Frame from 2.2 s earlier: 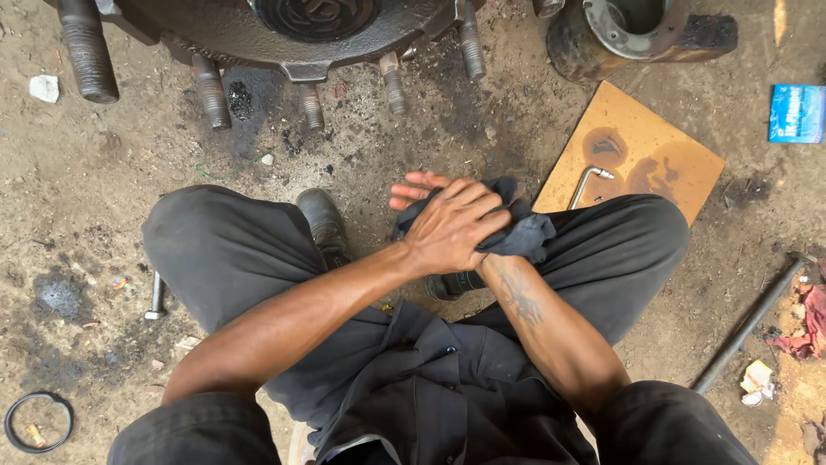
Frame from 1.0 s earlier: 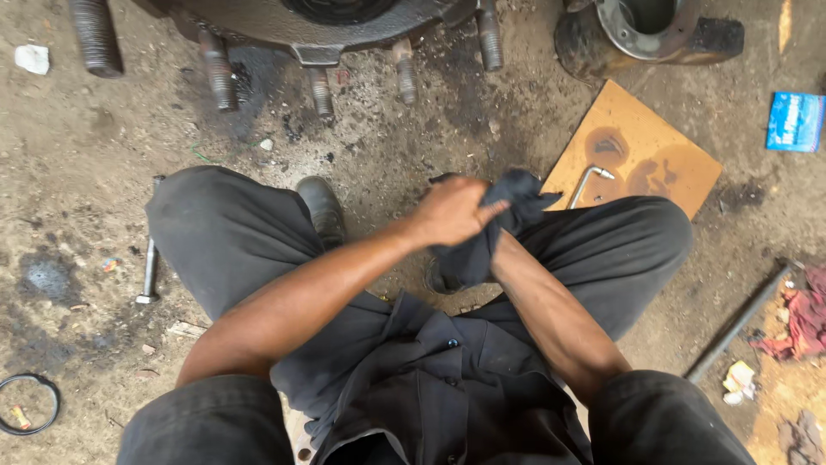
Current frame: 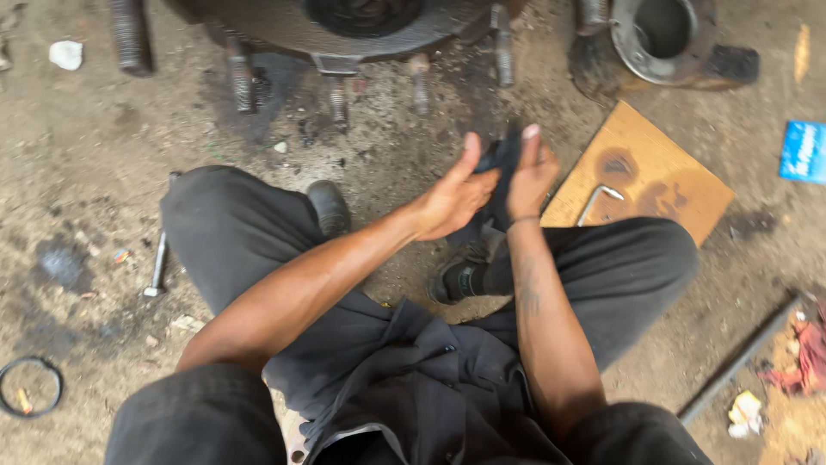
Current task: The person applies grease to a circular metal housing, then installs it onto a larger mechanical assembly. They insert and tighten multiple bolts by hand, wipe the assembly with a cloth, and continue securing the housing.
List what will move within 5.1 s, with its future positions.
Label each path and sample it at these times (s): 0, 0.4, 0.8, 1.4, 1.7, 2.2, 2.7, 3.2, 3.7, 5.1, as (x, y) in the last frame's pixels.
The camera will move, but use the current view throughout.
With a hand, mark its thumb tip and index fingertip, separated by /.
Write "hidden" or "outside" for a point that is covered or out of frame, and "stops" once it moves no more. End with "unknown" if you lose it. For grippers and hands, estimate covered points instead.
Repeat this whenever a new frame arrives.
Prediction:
dark cloth rag: (496, 181) (464, 215) (413, 217) (363, 265) (354, 275) (366, 268) (376, 268) (397, 268) (449, 248) (481, 245)
small steel bolt: hidden hidden (693, 263) (613, 255) (617, 247) (609, 262) (606, 258) (635, 229) (733, 127) outside
left hand: (465, 141)/(523, 163) (467, 170)/(473, 138) (418, 192)/(412, 201) (366, 236)/(362, 245) (359, 251)/(354, 255) (372, 245)/(361, 251) (379, 243)/(368, 250) (407, 245)/(397, 242) (487, 223)/(468, 211) (505, 234)/(500, 212)
right hand: (538, 133)/(519, 149) (486, 193)/(474, 192) (444, 235)/(442, 213) (625, 253)/(622, 251) (620, 249)/(620, 247) (611, 263)/(613, 257) (609, 256)/(611, 255) (618, 246)/(623, 242) (724, 134)/(744, 129) outside

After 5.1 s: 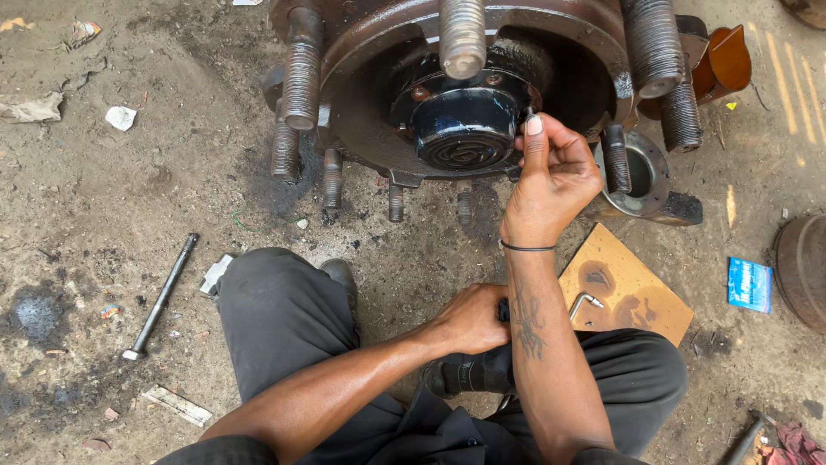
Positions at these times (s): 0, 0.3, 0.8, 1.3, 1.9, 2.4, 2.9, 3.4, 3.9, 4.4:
dark cloth rag: (501, 338) (503, 337) (507, 316) (505, 314) (510, 310) (510, 313) (488, 251) (488, 277) (496, 164) (425, 212)
left hand: (526, 330)/(517, 309) (525, 333)/(516, 310) (527, 330)/(528, 305) (527, 330)/(526, 304) (525, 328)/(536, 298) (528, 329)/(533, 304) (484, 215)/(486, 222) (479, 228)/(488, 234) (445, 235)/(477, 240) (481, 272)/(485, 275)
right hand: (534, 120)/(534, 117) (541, 117)/(527, 128) (526, 115)/(525, 123) (542, 111)/(523, 131) (539, 110)/(522, 130) (533, 107)/(529, 132) (534, 105)/(530, 127) (540, 146)/(525, 170) (455, 182)/(503, 143) (386, 241)/(399, 220)

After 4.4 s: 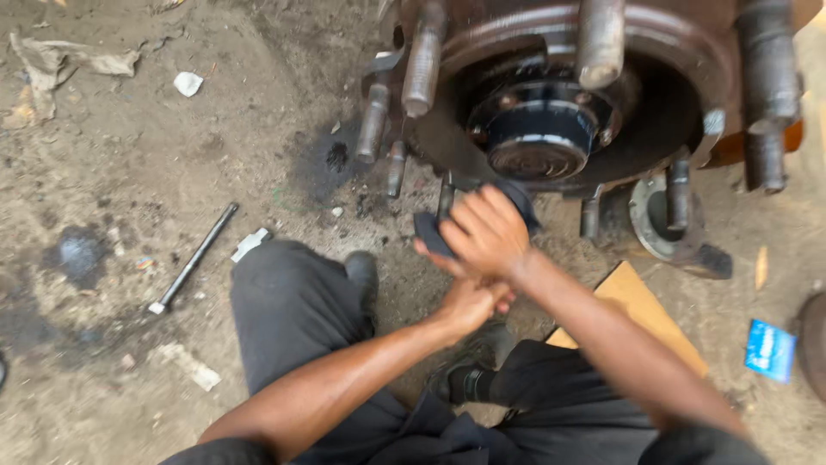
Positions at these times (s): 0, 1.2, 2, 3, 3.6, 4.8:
dark cloth rag: (478, 217) (736, 145) (628, 211) (499, 280) (483, 302) (510, 308)
studded wheel hub with black cap: (549, 96) (592, 102) (551, 100) (552, 92) stops
left hand: (513, 286)/(515, 290) (493, 221)/(501, 214) (440, 228)/(443, 225) (499, 247)/(498, 242) (503, 273)/(501, 279) (535, 298)/(529, 303)
right hand: (435, 239)/(452, 220) (690, 164)/(737, 140) (612, 224)/(641, 212) (504, 295)/(537, 255) (560, 167)/(547, 178) (570, 165)/(557, 173)

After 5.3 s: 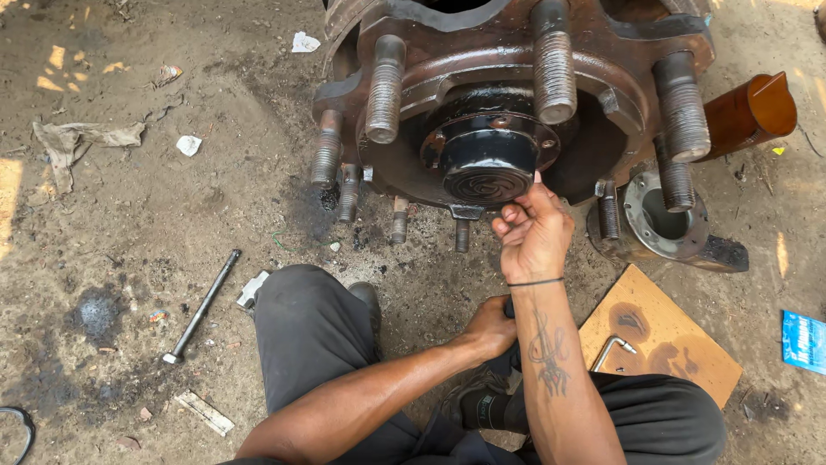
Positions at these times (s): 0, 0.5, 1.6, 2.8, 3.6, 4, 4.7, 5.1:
dark cloth rag: (508, 316) (507, 316) (500, 360) hidden hidden (534, 333) (473, 347) (406, 327)
small steel bolt: (537, 173) (538, 180) (538, 180) (533, 177) (517, 176) (512, 176) hidden hidden
left hand: (536, 317)/(528, 314) (539, 317)/(526, 316) (536, 320)/(525, 320) (527, 327)/(526, 327) (513, 325)/(510, 314) (514, 329)/(513, 322) (491, 315)/(484, 317) (426, 303)/(405, 303)
right hand: (540, 179)/(528, 186) (541, 181)/(527, 191) (540, 182)/(528, 187) (534, 184)/(522, 187) (520, 179)/(512, 184) (514, 181)/(509, 185) (548, 269)/(534, 256) (700, 424)/(696, 422)

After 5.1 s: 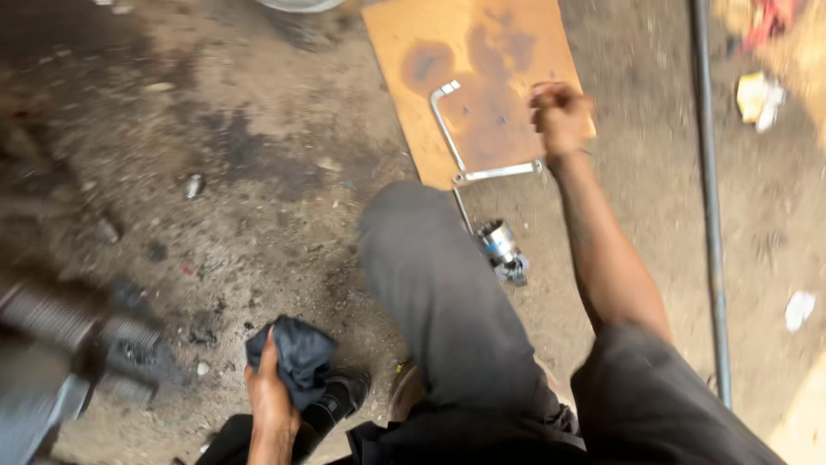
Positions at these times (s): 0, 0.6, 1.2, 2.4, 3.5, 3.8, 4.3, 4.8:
dark cloth rag: (294, 359) (318, 375) (226, 292) (127, 410) (120, 421) (124, 414) stops
studded wheel hub with black cap: (45, 362) (45, 362) outside outside outside outside outside outside
small steel bolt: (463, 127) (377, 171) (137, 294) (116, 261) (36, 267) (38, 262) stops
left hand: (271, 337)/(274, 340) (291, 342)/(270, 370) (182, 300)/(200, 280) (62, 440)/(79, 413) (53, 454)/(68, 421) (55, 450)/(70, 415) (56, 448)/(68, 411) (52, 448)/(63, 411)
right hand: (535, 91)/(532, 94) (462, 100)/(464, 95) (140, 323)/(115, 310) (108, 300)/(93, 294) (11, 317)/(16, 307) (11, 310)/(17, 310) (2, 303)/(6, 298) (9, 303)/(25, 305)

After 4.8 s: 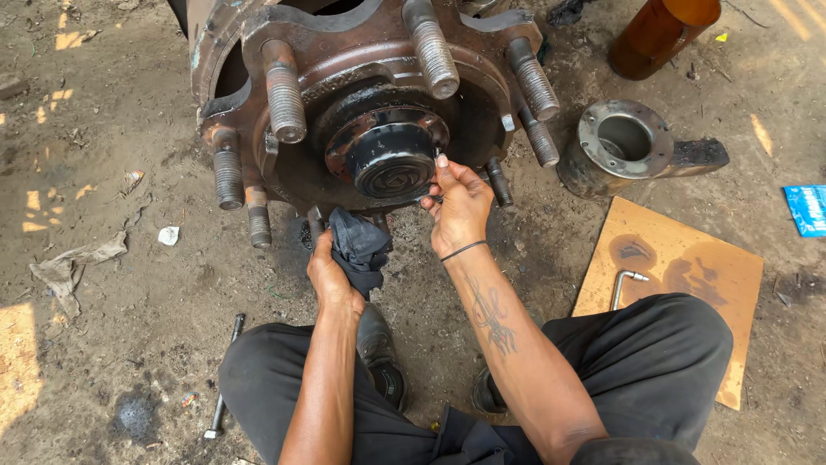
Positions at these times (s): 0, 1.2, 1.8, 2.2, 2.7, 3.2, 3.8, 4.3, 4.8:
dark cloth rag: (360, 251) (399, 240) (390, 239) (388, 240) (385, 239) stops
left hand: (328, 229)/(342, 221) (388, 221)/(361, 197) (376, 226)/(345, 191) (373, 227)/(352, 196) (370, 224)/(360, 199) (370, 222)/(359, 192) stops
right hand: (442, 158)/(436, 164) (444, 165)/(452, 162) (442, 165)/(443, 146) (441, 171)/(448, 157) (444, 163)/(442, 160) (449, 159)/(441, 161) (453, 154)/(436, 175) (449, 152)/(439, 174) (444, 155)/(441, 166)

